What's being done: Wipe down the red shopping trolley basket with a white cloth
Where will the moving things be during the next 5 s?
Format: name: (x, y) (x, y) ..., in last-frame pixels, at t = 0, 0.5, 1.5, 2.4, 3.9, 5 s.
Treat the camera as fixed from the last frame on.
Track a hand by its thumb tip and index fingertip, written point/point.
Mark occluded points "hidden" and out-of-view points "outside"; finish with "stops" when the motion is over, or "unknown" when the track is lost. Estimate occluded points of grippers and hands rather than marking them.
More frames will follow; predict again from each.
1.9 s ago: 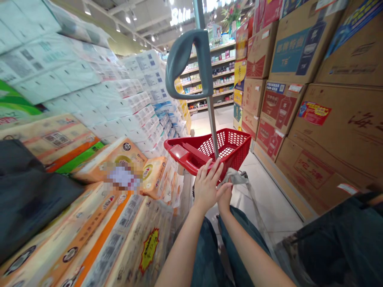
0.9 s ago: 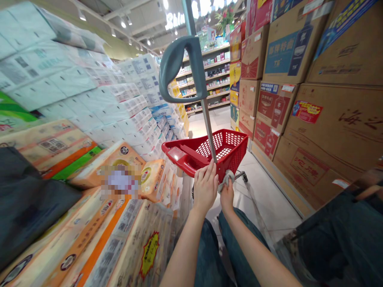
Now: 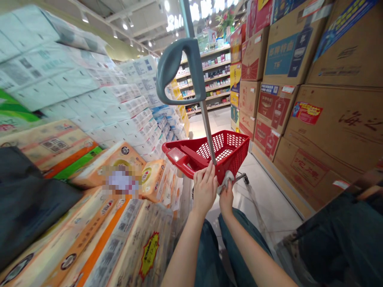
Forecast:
red shopping trolley: (211, 153) (211, 153) (201, 165) (205, 169) (208, 178) (207, 174)
white cloth: (227, 178) (225, 170) (184, 172) (215, 176) (227, 173) (198, 182)
left hand: (215, 178)/(216, 164) (214, 177)/(216, 165) (189, 186)/(183, 172) (196, 196)/(196, 181) (202, 203)/(199, 186) (203, 202)/(199, 185)
right hand: (222, 181)/(226, 175) (223, 175)/(226, 166) (189, 178)/(182, 172) (218, 177)/(213, 171) (228, 174)/(224, 171) (204, 190)/(198, 181)

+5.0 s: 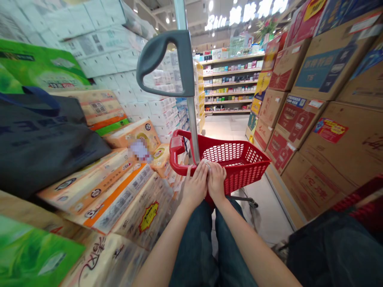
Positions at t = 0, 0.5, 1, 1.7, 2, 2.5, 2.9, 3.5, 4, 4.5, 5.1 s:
white cloth: (207, 163) (238, 166) (209, 165) (212, 164) (221, 167) (223, 166) (221, 166) (212, 165) (237, 165) (207, 163) (231, 163)
right hand: (212, 171)/(207, 163) (243, 167)/(238, 162) (215, 172)/(211, 164) (218, 169)/(214, 163) (227, 171)/(222, 164) (227, 169)/(223, 163) (227, 171)/(222, 164) (217, 171)/(214, 163) (242, 169)/(237, 163) (211, 173)/(208, 163) (233, 170)/(230, 162)

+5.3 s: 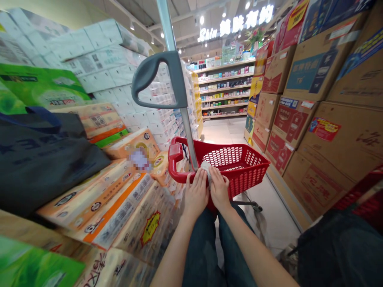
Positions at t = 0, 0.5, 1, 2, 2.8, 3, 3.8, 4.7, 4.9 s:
white cloth: (206, 167) (212, 177) (229, 174) (223, 174) (208, 172) (220, 173) (207, 171) (206, 171) (227, 171)
right hand: (214, 180)/(209, 168) (211, 176)/(208, 171) (231, 174)/(227, 170) (227, 175)/(223, 170) (212, 176)/(206, 168) (226, 175)/(220, 168) (214, 179)/(208, 169) (214, 179)/(208, 169) (233, 176)/(228, 168)

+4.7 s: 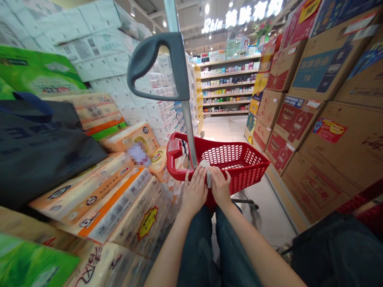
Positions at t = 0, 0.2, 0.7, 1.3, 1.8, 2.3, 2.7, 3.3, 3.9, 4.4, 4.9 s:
white cloth: (206, 168) (227, 169) (211, 168) (237, 165) (218, 168) (217, 168) (223, 168) (205, 165) (231, 168) (216, 172) (233, 168)
right hand: (214, 177)/(208, 167) (234, 174)/(228, 166) (217, 176)/(213, 166) (240, 172)/(236, 164) (225, 176)/(220, 167) (223, 174)/(219, 166) (231, 176)/(225, 167) (212, 179)/(207, 167) (235, 173)/(230, 167) (221, 173)/(217, 167) (238, 174)/(233, 166)

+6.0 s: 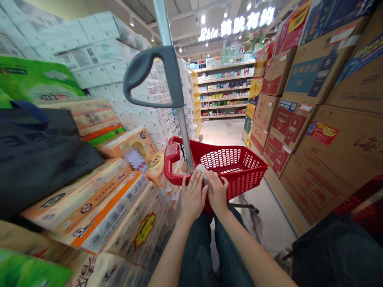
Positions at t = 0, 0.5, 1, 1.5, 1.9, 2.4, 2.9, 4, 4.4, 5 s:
white cloth: (202, 171) (233, 170) (206, 173) (223, 172) (210, 173) (226, 172) (219, 173) (234, 171) (202, 171) (224, 172)
right hand: (210, 181)/(204, 172) (238, 176)/(235, 170) (214, 182)/(209, 172) (227, 179)/(223, 170) (219, 181)/(213, 171) (230, 179)/(225, 169) (228, 182)/(222, 171) (240, 177)/(234, 169) (211, 183)/(205, 172) (230, 179)/(224, 170)

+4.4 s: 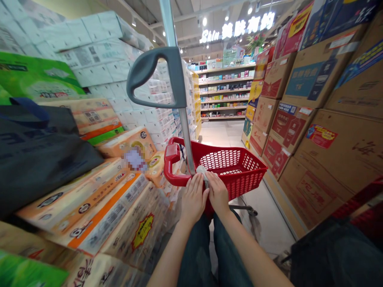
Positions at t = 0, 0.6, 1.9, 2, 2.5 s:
white cloth: (202, 172) (224, 174) (214, 173) (225, 173) (204, 172)
right hand: (211, 184)/(205, 173) (230, 180)/(224, 171) (224, 183)/(217, 172) (234, 182)/(227, 172) (214, 185)/(208, 173)

